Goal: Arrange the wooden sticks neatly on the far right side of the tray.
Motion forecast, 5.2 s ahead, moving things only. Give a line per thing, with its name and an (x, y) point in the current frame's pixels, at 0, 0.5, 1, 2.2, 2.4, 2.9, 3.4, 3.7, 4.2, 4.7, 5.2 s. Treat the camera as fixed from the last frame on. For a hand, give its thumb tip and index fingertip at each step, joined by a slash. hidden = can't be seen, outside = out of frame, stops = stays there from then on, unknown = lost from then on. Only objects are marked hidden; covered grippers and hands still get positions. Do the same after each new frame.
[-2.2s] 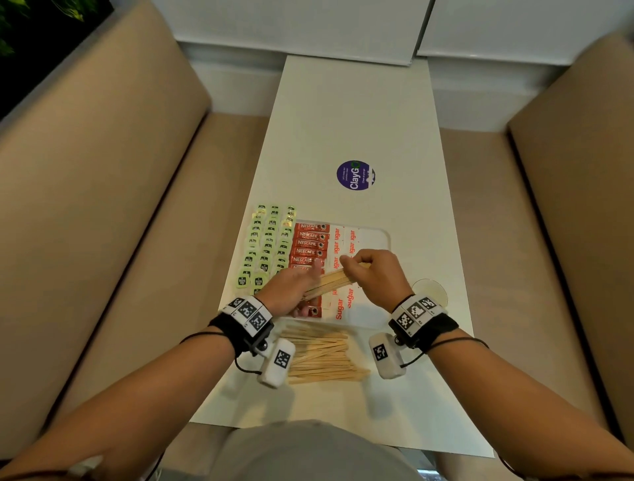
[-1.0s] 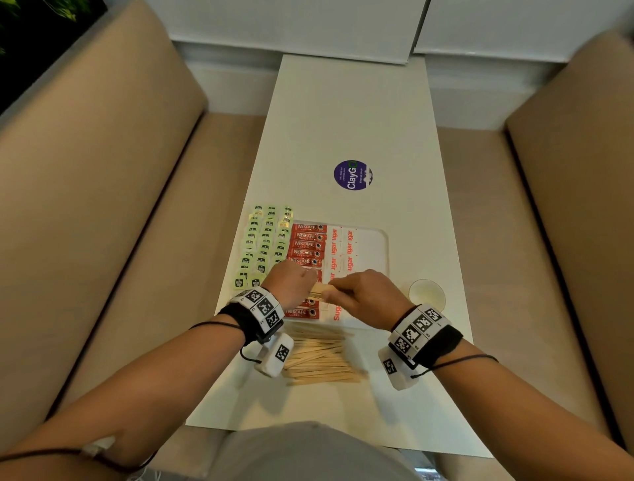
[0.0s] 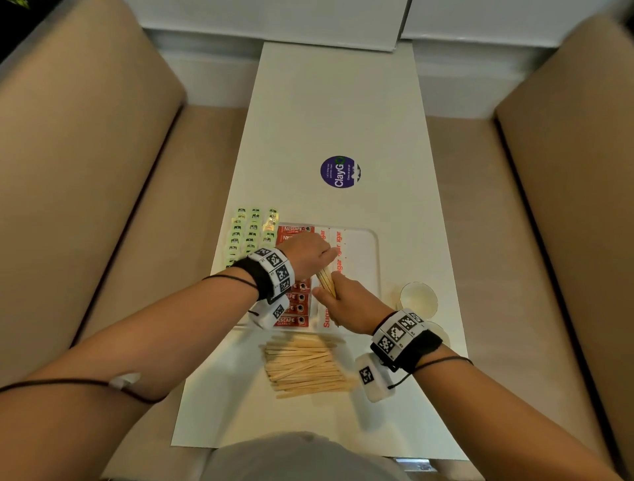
bundle of wooden stir sticks: (326, 281) (349, 252) stops
bundle of wooden stir sticks: (301, 351) (301, 351) (301, 351) (301, 351) (301, 351) (301, 351) (301, 351) (301, 351) (301, 351) (313, 356) (304, 363)
left hand: (337, 246)/(313, 263) (342, 212)/(333, 226) (341, 236)/(341, 238) (344, 246)/(341, 243) (344, 246)/(340, 243) (348, 251)/(340, 242) (347, 248)/(337, 240) (335, 265)/(331, 247) (298, 340)/(299, 329) (297, 375)/(300, 346) (293, 385)/(292, 352)
right hand: (313, 289)/(327, 295) (343, 256)/(349, 269) (350, 255)/(353, 262) (357, 253)/(355, 255) (358, 252)/(354, 254) (360, 257)/(355, 259) (365, 254)/(359, 256) (353, 257)/(350, 248) (336, 340)/(334, 347) (330, 356)/(329, 350) (309, 381)/(316, 350)

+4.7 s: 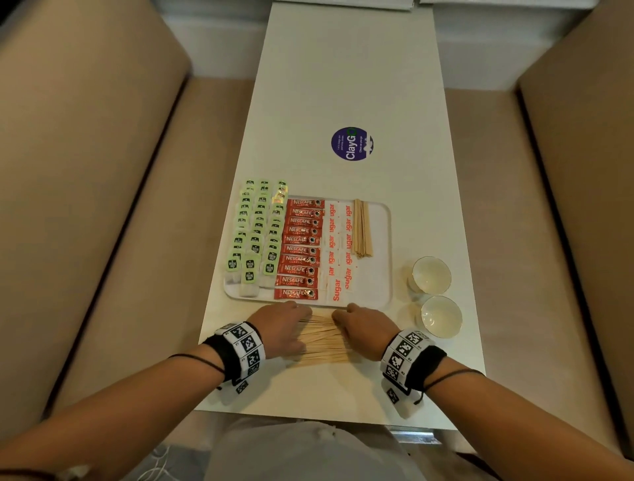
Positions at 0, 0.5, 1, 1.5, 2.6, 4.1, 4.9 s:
bundle of wooden stir sticks: (322, 329) (313, 335) (310, 335) (309, 335) (306, 326) (306, 300) (311, 292)
left hand: (306, 346)/(309, 318) (302, 356)/(301, 324) (295, 339)/(299, 330) (296, 338)/(296, 333) (306, 335)/(300, 324) (307, 313)/(314, 293) (314, 305)/(322, 288)
right hand: (340, 328)/(338, 324) (318, 352)/(326, 323) (320, 337)/(318, 323) (320, 332)/(319, 328) (301, 332)/(303, 318) (304, 273)/(315, 300) (316, 271)/(323, 296)

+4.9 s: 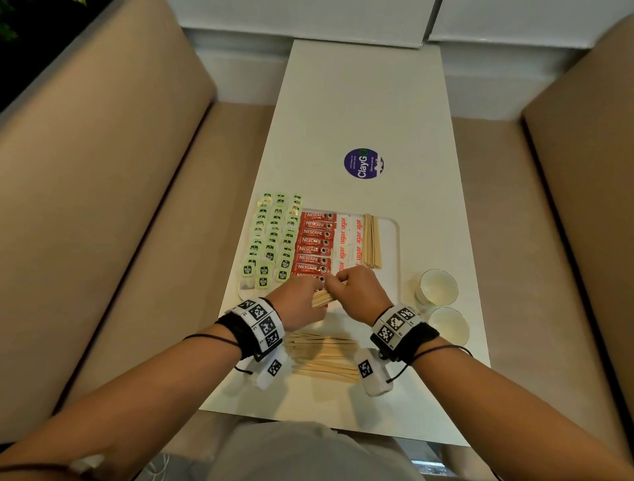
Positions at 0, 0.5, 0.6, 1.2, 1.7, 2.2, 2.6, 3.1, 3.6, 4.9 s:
bundle of wooden stir sticks: (322, 297) (334, 281) (329, 280) (313, 288) (318, 289) (320, 288) (329, 278) (352, 255) (383, 229) (387, 234)
left hand: (325, 309)/(333, 293) (327, 268)/(322, 289) (318, 253)/(313, 288) (309, 269)/(294, 286) (302, 254)/(306, 268) (308, 260)/(298, 280) (331, 252)/(318, 264) (365, 223)/(352, 235) (359, 231)/(359, 223) (365, 239)/(363, 235)
right hand: (328, 275)/(334, 299) (349, 260)/(354, 286) (347, 258)/(352, 286) (320, 279)/(331, 307) (319, 300)/(330, 301) (313, 296)/(329, 299) (321, 285)/(333, 287) (343, 255)/(355, 267) (381, 235)/(385, 247) (382, 252)/(382, 258)

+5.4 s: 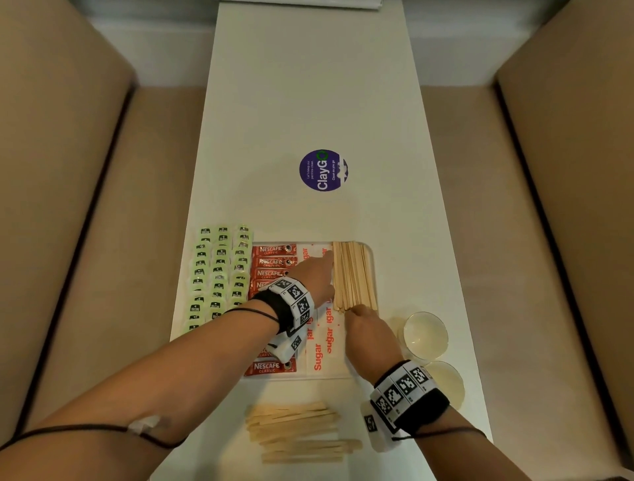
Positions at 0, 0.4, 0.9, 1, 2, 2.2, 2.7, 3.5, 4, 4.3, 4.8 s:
left hand: (330, 284)/(331, 261) (332, 287)/(333, 261) (342, 289)/(336, 262) (344, 289)/(337, 262) (345, 290)/(337, 262) (345, 290)/(337, 262) (344, 289)/(336, 262) (308, 339)/(303, 322) (294, 460)/(293, 406) (290, 465)/(290, 419) (286, 436)/(283, 428)
right hand: (349, 332)/(343, 324) (337, 330)/(332, 327) (352, 331)/(347, 327) (360, 333)/(355, 327) (355, 331)/(350, 328) (347, 334)/(342, 333) (339, 333)/(334, 329) (328, 378)/(323, 346) (313, 479)/(305, 412) (313, 459)/(312, 419) (311, 428)/(313, 418)

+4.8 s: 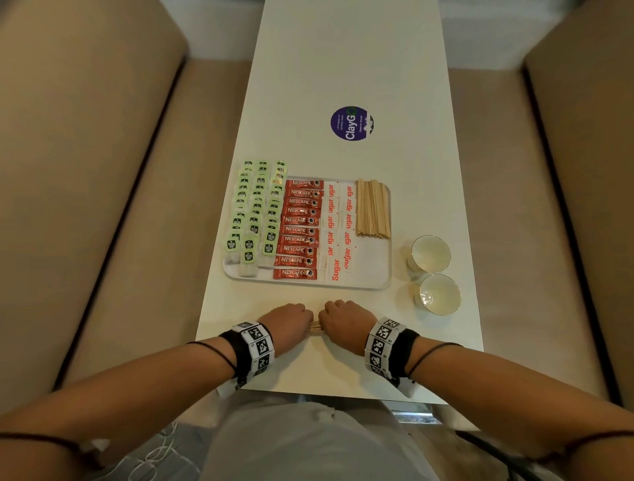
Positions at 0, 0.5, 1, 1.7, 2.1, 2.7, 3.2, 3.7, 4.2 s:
bundle of wooden stir sticks: (316, 325) (317, 320) (320, 312) (329, 268) (325, 255) (321, 249) (320, 244) (337, 255) (349, 271)
left hand: (305, 327)/(303, 324) (300, 318)/(296, 322) (315, 317)/(307, 315) (318, 280)/(308, 289) (321, 266)/(308, 275) (324, 262)/(315, 257) (322, 202)/(306, 235) (334, 214)/(316, 242) (356, 235)/(333, 248)
right hand: (326, 321)/(329, 318) (331, 318)/(332, 314) (325, 309)/(334, 305) (339, 236)/(343, 255) (334, 210)/(334, 240) (335, 225)/(350, 255) (330, 238)/(334, 266) (332, 258)/(345, 275) (337, 263)/(352, 284)

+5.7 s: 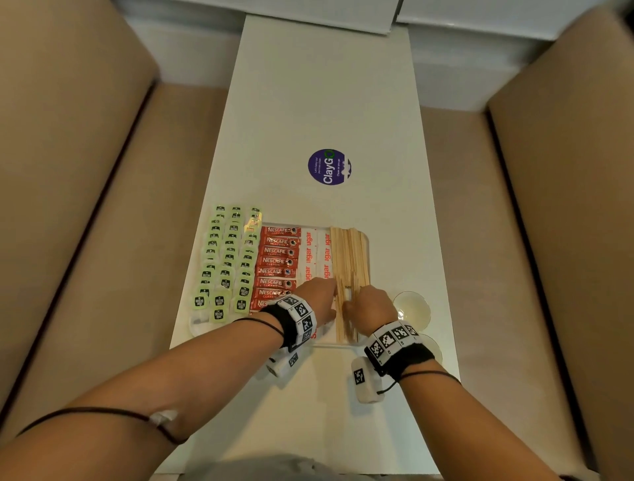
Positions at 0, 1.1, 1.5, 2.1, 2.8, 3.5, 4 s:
left hand: (333, 309)/(333, 294) (345, 307)/(338, 288) (349, 311)/(341, 287) (343, 296)/(335, 274) (333, 261)/(332, 247) (332, 265)/(335, 247) (325, 263)/(331, 240)
right hand: (348, 304)/(355, 310) (371, 312)/(368, 315) (368, 324)/(368, 321) (356, 321)/(360, 300) (348, 276)/(354, 263) stops

